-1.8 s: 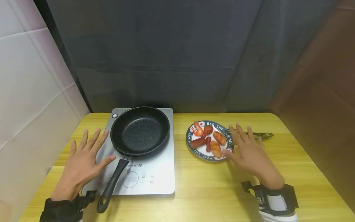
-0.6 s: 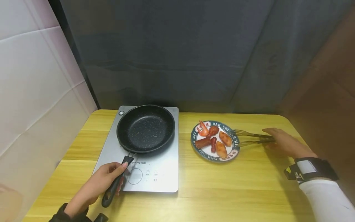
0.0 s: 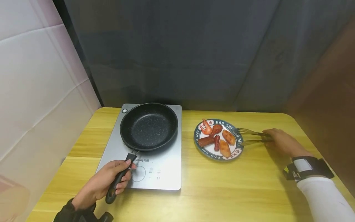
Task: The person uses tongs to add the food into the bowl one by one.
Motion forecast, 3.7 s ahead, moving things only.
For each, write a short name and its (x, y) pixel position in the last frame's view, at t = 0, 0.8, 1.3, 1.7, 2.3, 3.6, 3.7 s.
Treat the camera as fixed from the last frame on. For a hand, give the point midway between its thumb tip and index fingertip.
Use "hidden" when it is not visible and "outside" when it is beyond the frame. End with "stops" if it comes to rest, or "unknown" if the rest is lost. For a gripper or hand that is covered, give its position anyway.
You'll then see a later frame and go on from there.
metal tongs: (257, 136) (252, 135) (248, 142) (242, 143) (243, 143) (196, 129) (189, 131)
orange chicken wing: (229, 138) (229, 138) (229, 138) (228, 135) (230, 135) (179, 119) (172, 122)
right hand: (268, 139) (269, 140) (262, 151) (254, 152) (255, 153) (211, 139) (205, 142)

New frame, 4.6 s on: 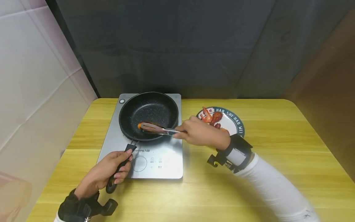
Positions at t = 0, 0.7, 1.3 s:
metal tongs: (165, 131) (158, 132) (157, 130)

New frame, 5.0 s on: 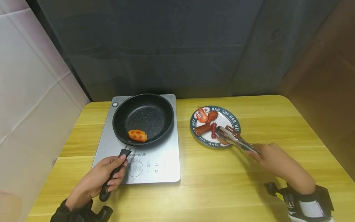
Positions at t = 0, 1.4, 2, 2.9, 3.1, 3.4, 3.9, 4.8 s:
metal tongs: (240, 141) (242, 135) (221, 124) (177, 120) (171, 121) (161, 123) (155, 122) (148, 123)
orange chicken wing: (222, 138) (223, 125) (198, 114) (157, 116) (152, 118) (144, 122) (139, 122) (134, 122)
right hand: (255, 154) (256, 146) (234, 133) (197, 130) (190, 130) (181, 131) (174, 128) (167, 128)

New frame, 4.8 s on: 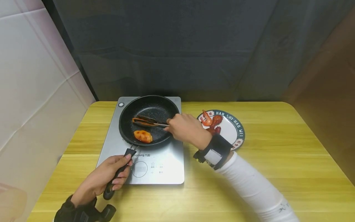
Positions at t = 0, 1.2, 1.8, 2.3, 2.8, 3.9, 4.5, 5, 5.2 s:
metal tongs: (155, 123) (155, 123) (154, 122) (155, 125) (160, 123) (171, 110) (215, 111) (228, 125) (231, 129)
right hand: (173, 130) (173, 130) (173, 129) (173, 132) (177, 132) (188, 123) (228, 126) (240, 135) (243, 138)

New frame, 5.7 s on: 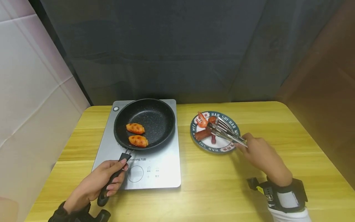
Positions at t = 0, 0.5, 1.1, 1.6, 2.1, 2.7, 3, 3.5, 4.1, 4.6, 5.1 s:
metal tongs: (229, 133) (230, 139) (233, 139) (233, 136) (229, 130) (208, 129) (189, 130) (176, 128) (166, 125) (167, 127) (168, 129)
small dark red meat stick: (214, 137) (214, 137) (219, 133) (218, 131) (211, 123) (187, 122) (168, 123) (151, 132) (152, 132) (152, 132) (153, 135)
right hand: (244, 142) (243, 148) (247, 149) (247, 146) (243, 141) (224, 140) (205, 138) (192, 135) (183, 131) (183, 130) (186, 133)

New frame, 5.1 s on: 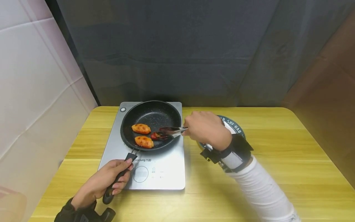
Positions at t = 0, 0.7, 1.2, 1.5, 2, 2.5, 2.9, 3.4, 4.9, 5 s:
metal tongs: (174, 131) (218, 124) (228, 136) (228, 137) (228, 136) (229, 140) (227, 140) (228, 140) (190, 118) (184, 118)
thick reddish-brown sausage piece: (208, 137) (208, 137) (208, 137) (208, 137) (209, 135) (209, 137) (211, 138) (211, 138) (168, 116) (163, 116)
right hand: (191, 136) (229, 128) (240, 140) (242, 142) (240, 141) (241, 143) (240, 146) (240, 146) (203, 123) (197, 121)

